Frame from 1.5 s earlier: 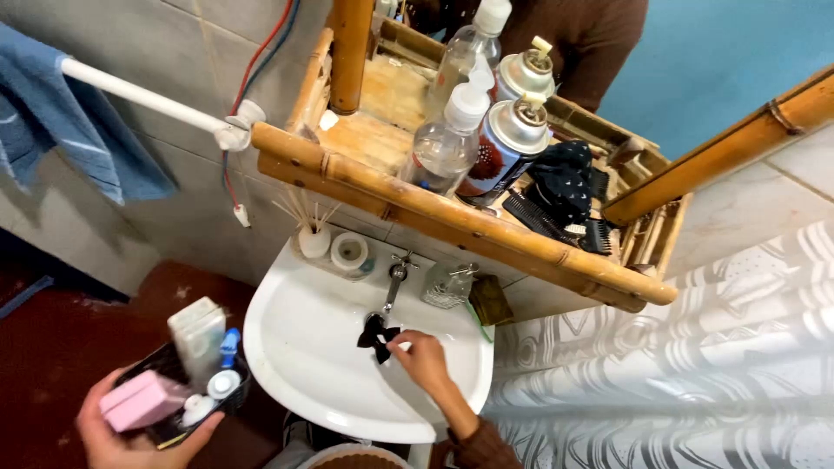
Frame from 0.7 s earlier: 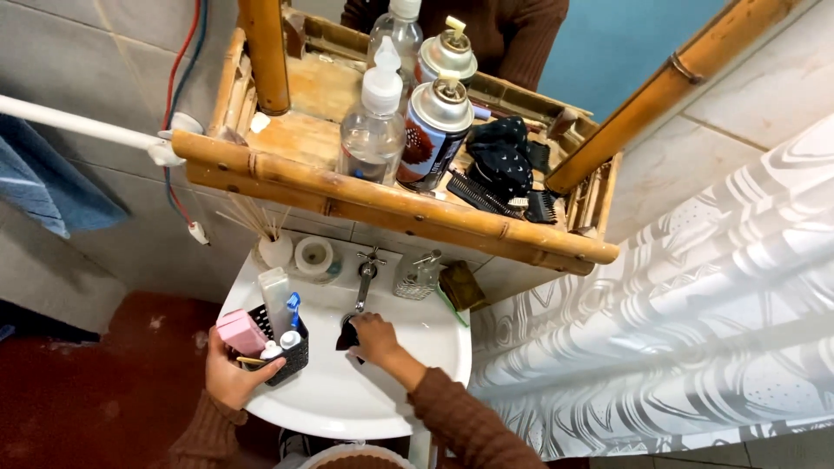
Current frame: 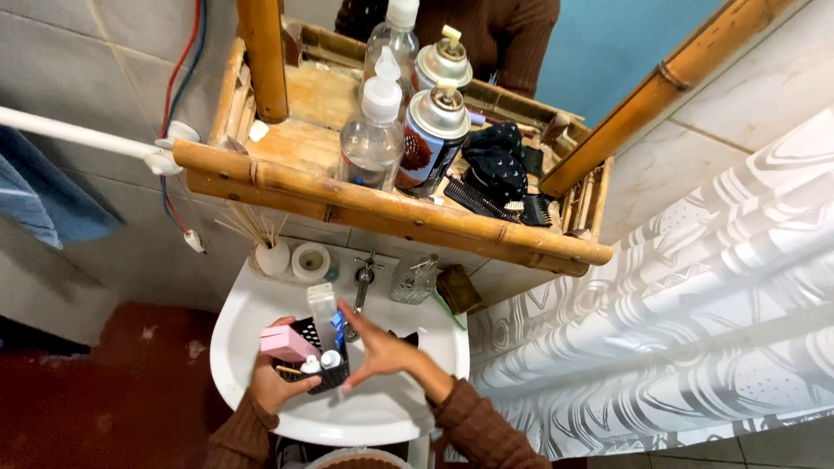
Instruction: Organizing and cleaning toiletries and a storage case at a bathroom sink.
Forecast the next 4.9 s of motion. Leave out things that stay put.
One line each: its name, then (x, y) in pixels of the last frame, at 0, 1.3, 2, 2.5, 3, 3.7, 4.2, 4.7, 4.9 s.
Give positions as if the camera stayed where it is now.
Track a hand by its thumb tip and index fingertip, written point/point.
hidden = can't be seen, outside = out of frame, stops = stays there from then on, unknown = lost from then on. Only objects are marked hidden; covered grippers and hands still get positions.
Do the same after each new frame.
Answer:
black perforated holder: (313, 358) (380, 358) (406, 349) (398, 353) (395, 346) (398, 340) (351, 338) (368, 322) (368, 322)
pink toothbrush case: (287, 344) (252, 317) (259, 334) (269, 350) (283, 359) (270, 354) (238, 348) (265, 356) (286, 360)
translucent toothbrush case: (322, 313) (275, 285) (277, 301) (294, 329) (304, 340) (286, 327) (255, 318) (287, 332) (302, 333)
blue toothbrush: (338, 328) (304, 315) (295, 332) (304, 356) (309, 364) (303, 357) (278, 349) (301, 363) (313, 360)
green toothpaste tube: (330, 360) (371, 348) (388, 347) (378, 355) (377, 348) (384, 345) (346, 331) hidden hidden
white and blue toothpaste tube: (310, 366) (368, 364) (385, 362) (371, 372) (369, 366) (377, 362) (351, 355) hidden hidden
bamboo toothbrush: (292, 371) (364, 377) (390, 370) (373, 380) (373, 374) (380, 373) (330, 362) (345, 323) (345, 323)
left hand: (319, 384)/(293, 320) (237, 298)/(224, 275) (263, 313)/(253, 289) (273, 334)/(278, 307) (281, 340)/(291, 317) (256, 328)/(261, 297) (219, 324)/(223, 306) (258, 333)/(266, 302) (283, 330)/(292, 302)
right hand: (347, 391)/(342, 301) (396, 389)/(392, 329) (399, 380)/(417, 324) (385, 374)/(404, 326) (379, 382)/(400, 324) (383, 384)/(404, 325) (342, 379)/(357, 321) (335, 389)/(360, 315) (303, 394)/(293, 345)

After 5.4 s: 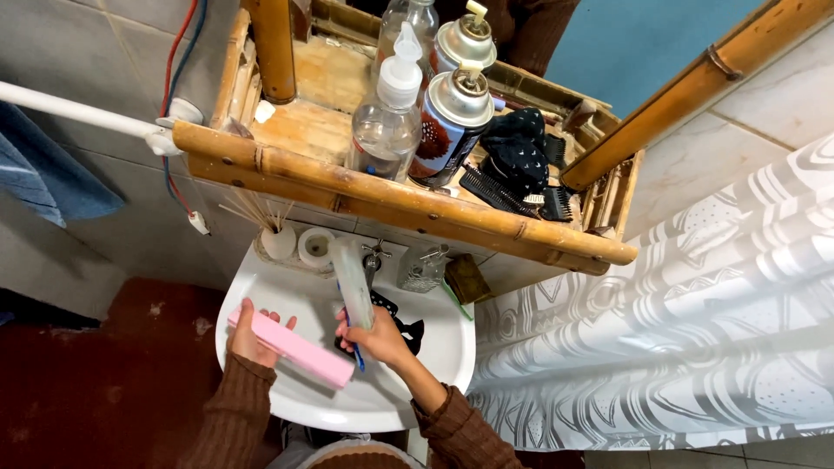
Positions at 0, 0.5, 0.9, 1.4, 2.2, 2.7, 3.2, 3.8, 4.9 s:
black perforated holder: (380, 307) (380, 307) (380, 307) (380, 307) (359, 345) (354, 317) (336, 321) (363, 338) (347, 322)
pink toothbrush case: (292, 347) (306, 358) (319, 352) (277, 356) (277, 335) (263, 343) (221, 360) (235, 348) (203, 352)
translucent toothbrush case: (352, 284) (338, 279) (327, 288) (286, 333) (308, 329) (283, 326) (243, 339) (258, 329) (224, 330)
blue toothbrush: (352, 332) (334, 321) (311, 324) (247, 321) (290, 284) hidden hidden hidden hidden
green toothpaste tube: hidden hidden hidden hidden (353, 329) (358, 319) (338, 324) (325, 299) (325, 299)
white and blue toothpaste tube: hidden hidden hidden hidden (361, 353) (348, 330) (329, 332) hidden (311, 306)
bamboo toothbrush: hidden hidden hidden hidden (350, 357) (334, 310) (327, 308) hidden hidden
left hand: (252, 301)/(258, 302) (271, 312)/(303, 299) (311, 319)/(310, 314) (277, 327)/(266, 311) (306, 330)/(308, 297) (269, 313)/(271, 288) (224, 325)/(224, 296) (239, 313)/(245, 289) (205, 312)/(210, 290)
right hand: (347, 334)/(340, 318) (335, 333)/(335, 311) (329, 335)/(339, 310) (335, 320)/(336, 305) (378, 384)/(379, 370) (347, 358)/(383, 302) (339, 349)/(358, 296) (352, 341)/(377, 314) (374, 305)/(392, 275)

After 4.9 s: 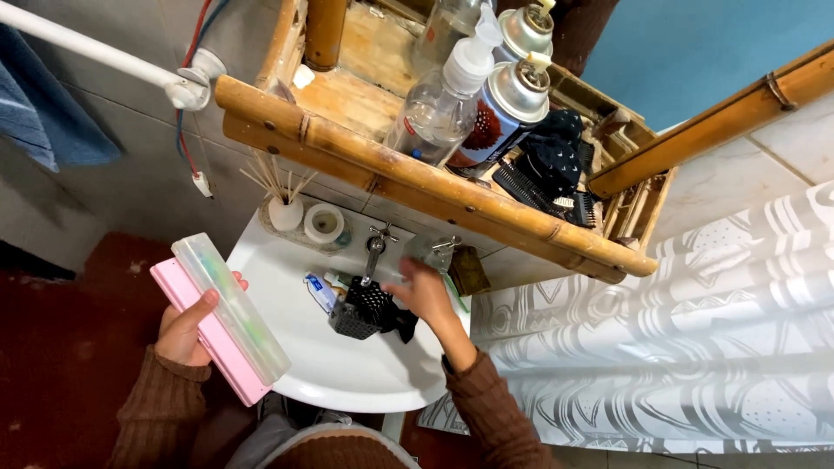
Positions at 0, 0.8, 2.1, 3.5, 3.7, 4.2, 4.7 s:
black perforated holder: (361, 310) (361, 310) (354, 290) (355, 297) (354, 299) (355, 304) (357, 322)
pink toothbrush case: (208, 332) (230, 327) (226, 338) (223, 348) stops
translucent toothbrush case: (232, 310) (253, 304) (247, 316) (245, 324) stops
left hand: (215, 292)/(216, 265) (237, 287)/(239, 264) (234, 298)/(232, 278) (230, 308)/(222, 283) stops
right hand: (384, 294)/(402, 264) (362, 236)/(364, 238) (349, 316)/(372, 270) (362, 315)/(366, 271) (361, 318)/(370, 268) (362, 321)/(369, 272) (379, 293)/(365, 308)

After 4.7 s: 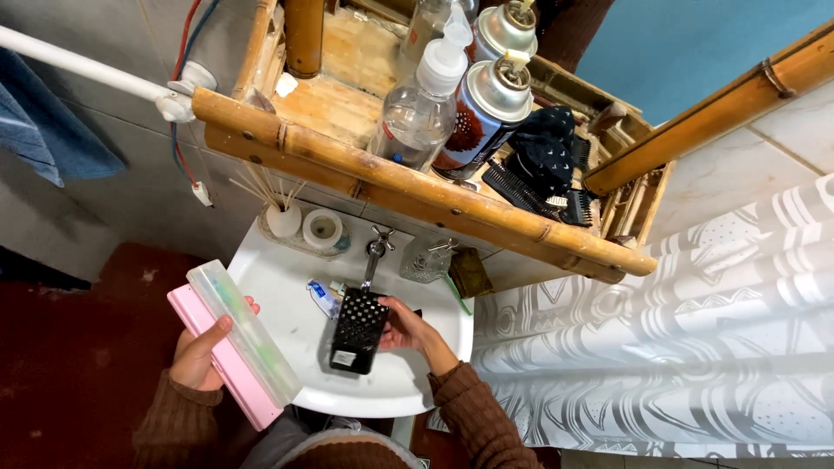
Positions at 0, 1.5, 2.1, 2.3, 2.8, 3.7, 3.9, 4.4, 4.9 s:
black perforated holder: (358, 330) (360, 310) (357, 318) (363, 326) (368, 316) (346, 312) (353, 305) (342, 308) (351, 302)
pink toothbrush case: (223, 358) (201, 355) (252, 358) (289, 347) (278, 343) (256, 372) stops
translucent toothbrush case: (245, 334) (224, 330) (278, 339) (315, 339) (299, 326) (276, 350) stops
left hand: (229, 319)/(226, 293) (205, 316)/(206, 293) (266, 321)/(269, 298) (308, 313)/(320, 301) (281, 302)/(298, 293) (253, 329)/(269, 316) stops
right hand: (380, 300)/(369, 315) (363, 343)/(377, 289) (364, 343)/(382, 294) (369, 348)/(384, 299) (342, 342)/(363, 331) (319, 333)/(336, 331) (325, 336)/(354, 332) (324, 348)/(327, 320) (325, 334)/(346, 323)

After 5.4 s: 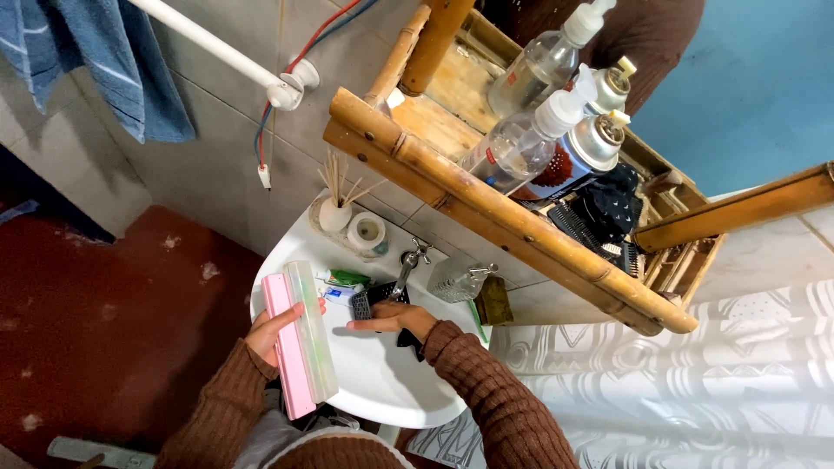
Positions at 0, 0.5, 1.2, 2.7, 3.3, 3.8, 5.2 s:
black perforated holder: (377, 304) (377, 302) (379, 302) (367, 319) (424, 338) (394, 356) (425, 339)
pink toothbrush case: (288, 347) (289, 339) (289, 335) (281, 331) (276, 326) (272, 324) (265, 322)
translucent toothbrush case: (311, 331) (311, 322) (311, 320) (303, 315) (301, 308) (297, 307) (289, 305)
left hand: (300, 305)/(309, 294) (301, 297)/(309, 289) (302, 296)/(310, 286) (297, 291)/(301, 278) (291, 284)/(295, 268) (288, 283)/(290, 267) (279, 279)/(283, 260)
right hand: (353, 327)/(374, 326) (350, 339)/(367, 298) (354, 338)/(380, 317) (400, 311)/(387, 301) (441, 333)/(421, 328) (430, 341)/(420, 332) (444, 341)/(429, 334)

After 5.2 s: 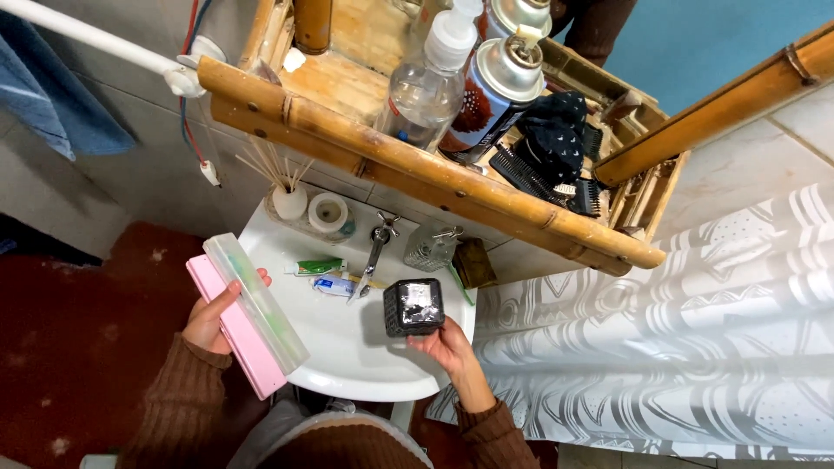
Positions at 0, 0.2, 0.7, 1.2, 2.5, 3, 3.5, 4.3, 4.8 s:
black perforated holder: (413, 307) (406, 314) (406, 306) (402, 313) (473, 346) (479, 345) (477, 356) (471, 347) (468, 359)
pink toothbrush case: (236, 327) (233, 327) (230, 325) (234, 321) (367, 319) (412, 315) (465, 314) (475, 367) (468, 377)
translucent toothbrush case: (257, 305) (254, 303) (250, 300) (254, 298) (392, 305) (433, 295) (491, 308) (497, 328) (495, 333)
blue toothbrush: hidden hidden hidden hidden hidden hidden (476, 265) (480, 353) (478, 364)
left hand: (236, 282)/(242, 262) (234, 282)/(237, 262) (230, 282)/(237, 262) (236, 278)/(238, 257) (390, 297)/(385, 268) (427, 282)/(426, 262) (492, 318)/(482, 291) (461, 369)/(480, 312) (489, 347)/(504, 317)
right hand: (433, 305)/(416, 302) (428, 309)/(411, 308) (431, 307)/(414, 303) (399, 335)/(401, 328) (472, 380)/(465, 364) (471, 380)/(473, 371) (469, 380)/(486, 374) (475, 378)/(488, 371) (476, 382)/(487, 375)

